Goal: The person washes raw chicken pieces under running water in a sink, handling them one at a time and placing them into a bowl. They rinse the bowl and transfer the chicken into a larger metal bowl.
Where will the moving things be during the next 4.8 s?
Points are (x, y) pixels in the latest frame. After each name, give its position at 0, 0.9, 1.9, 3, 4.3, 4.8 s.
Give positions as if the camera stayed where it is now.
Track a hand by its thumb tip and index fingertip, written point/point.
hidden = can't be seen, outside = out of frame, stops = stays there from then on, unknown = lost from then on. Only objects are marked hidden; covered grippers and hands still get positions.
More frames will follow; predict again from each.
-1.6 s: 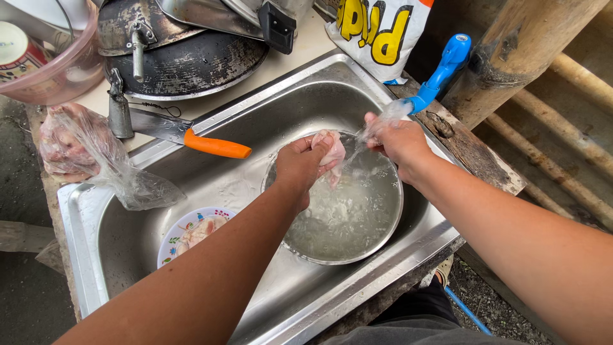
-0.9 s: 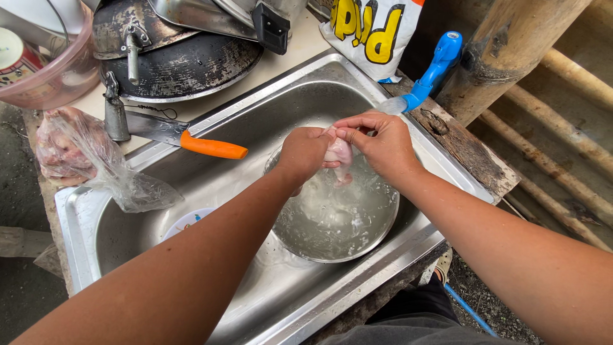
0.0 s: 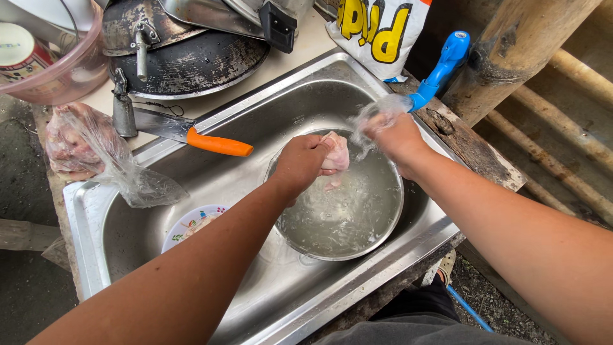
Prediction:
raw chicken piece: (335, 155) (350, 155) (325, 161) (313, 165) (313, 182) (310, 182)
left hand: (332, 142)/(339, 147) (351, 138)/(355, 149) (315, 145)/(329, 151) (300, 144)/(313, 151) (327, 155)/(330, 160) (319, 160)/(327, 158)
right hand: (365, 129)/(371, 127) (367, 121)/(361, 140) (329, 137)/(330, 147) (320, 141)/(317, 140) (333, 145)/(328, 150) (349, 149)/(350, 147)

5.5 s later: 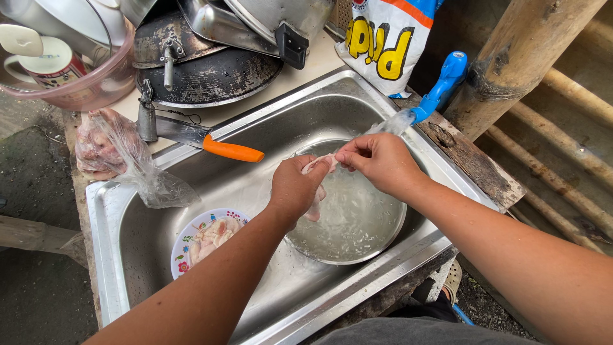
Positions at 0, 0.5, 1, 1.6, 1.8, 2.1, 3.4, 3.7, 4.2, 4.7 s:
raw chicken piece: (319, 182) (312, 195) (320, 200) (328, 136) (320, 140) (308, 154) (311, 194) (309, 199) (336, 160) (339, 174)
left hand: (330, 162)/(332, 171) (311, 168)/(318, 176) (326, 183)/(320, 192) (316, 107)/(325, 122) (308, 107)/(319, 122) (302, 113)/(314, 137) (329, 143)/(335, 147) (322, 140)/(337, 138) (329, 152)/(338, 170) (297, 131)/(323, 127)
right hand: (338, 156)/(338, 158) (378, 179)/(378, 176) (340, 180)/(343, 187) (344, 118)/(337, 127) (332, 112)/(328, 125) (339, 117)/(332, 125) (360, 147)/(363, 154) (358, 211)/(365, 212) (336, 145)/(339, 159) (350, 176)/(353, 193)

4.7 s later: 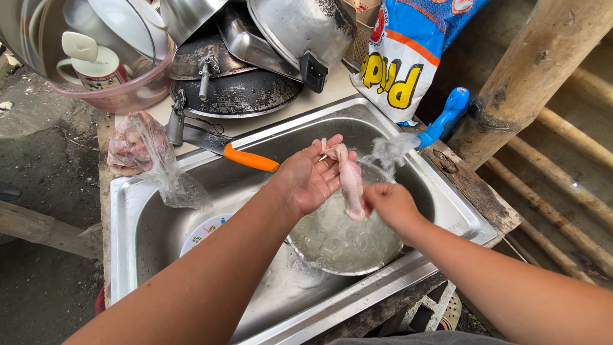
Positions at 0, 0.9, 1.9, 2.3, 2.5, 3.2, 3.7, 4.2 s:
raw chicken piece: (350, 182) (341, 154) (338, 165) (333, 176) (330, 178) (328, 172) (346, 177) (334, 194)
left hand: (317, 141)/(339, 140) (328, 142)/(330, 140) (331, 154)/(333, 145) (328, 166)/(325, 156) (324, 164)/(326, 159) (305, 164)/(311, 160) (341, 171)/(346, 179) (328, 186)/(320, 180)
right hand: (358, 188)/(359, 204) (350, 150)/(343, 155) (360, 224)/(358, 219) (342, 161)/(340, 157) (344, 167)/(345, 167) (350, 179)/(344, 190) (355, 159)/(349, 172) (342, 213)/(343, 215)

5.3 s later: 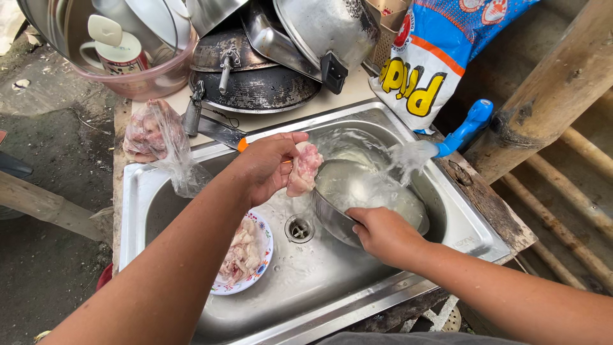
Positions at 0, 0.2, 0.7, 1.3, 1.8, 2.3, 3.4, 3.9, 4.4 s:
raw chicken piece: (304, 168) (302, 164) (293, 116) (351, 177) (355, 170) (345, 153) (354, 140) (359, 203) (359, 200)
large metal bowl: (369, 203) (353, 210) (356, 147) (355, 187) (360, 204) stops
white floral bowl: (233, 251) (233, 251) (233, 251) (233, 251) (233, 251) (233, 251) (233, 251) (233, 251) (282, 197)
pile of raw chicken pieces: (239, 253) (239, 253) (239, 253) (239, 253) (239, 253) (239, 253) (239, 253) (239, 253) (288, 202)
left hand: (295, 153)/(306, 139) (298, 142)/(305, 130) (285, 73)/(295, 71) (347, 157)/(354, 161) (348, 155)/(354, 153) (340, 157)/(343, 159) (346, 132)/(359, 130) (327, 195)/(323, 207) (277, 207)/(258, 190)
right hand: (357, 230)/(348, 218) (352, 209)/(342, 199) (375, 143)/(379, 128) (364, 250)/(357, 231) (383, 161)/(378, 163) (362, 142)/(352, 144) (373, 132)/(368, 144) (355, 210)/(366, 185) (352, 202)/(359, 200)

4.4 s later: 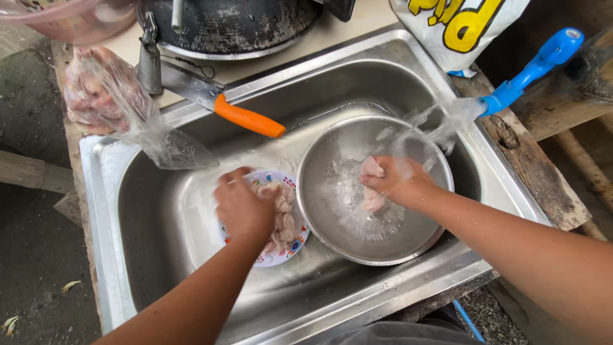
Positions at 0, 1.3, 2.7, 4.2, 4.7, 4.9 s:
raw chicken piece: (372, 182) (337, 252) hidden hidden hidden hidden
white floral bowl: (264, 218) (189, 270) (191, 279) (313, 116) (195, 235) (222, 242)
pile of raw chicken pieces: (276, 217) (197, 263) (200, 272) (367, 200) (338, 203) (337, 200)
left hand: (271, 192)/(246, 173) (169, 273)/(167, 256) (180, 284)/(178, 267) (268, 115)/(259, 81) (176, 256)/(162, 251) (188, 264)/(178, 242)
right hand: (363, 182)/(370, 175) (217, 181)/(226, 170) (229, 233)/(239, 231) (388, 182)/(391, 170) (343, 209)/(341, 179) (350, 208)/(345, 162)

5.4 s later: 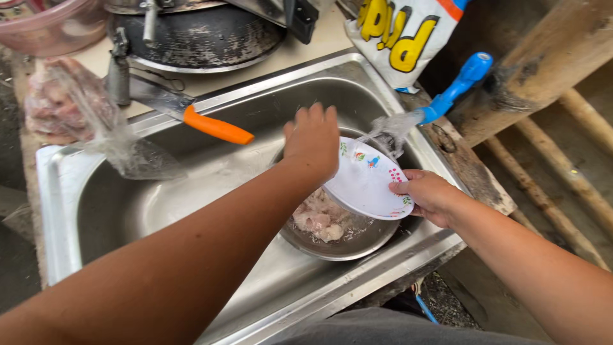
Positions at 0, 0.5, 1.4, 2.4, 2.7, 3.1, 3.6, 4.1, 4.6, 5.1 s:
white floral bowl: (366, 179) (347, 158) (173, 231) (208, 207) stops
pile of raw chicken pieces: (321, 217) (321, 217) (339, 206) (338, 182) (344, 187) (337, 211) (342, 187) (339, 208) (314, 198) (220, 202)
left hand: (323, 147)/(328, 115) (328, 131)/(321, 102) (144, 227)/(113, 188) (336, 162)/(341, 169) (327, 161)/(334, 141) (341, 178)/(332, 194) (338, 151)/(331, 174) (342, 184)/(337, 210) (298, 183)/(316, 188) (192, 179)/(218, 174)
right hand: (387, 184)/(384, 178) (371, 157)/(365, 159) (347, 208)/(336, 172) (336, 152)/(325, 173) (356, 162)/(352, 149) (333, 183)/(339, 180) (334, 169)/(341, 172) (345, 182)/(350, 189) (317, 176)/(326, 177) (216, 182)/(213, 175)

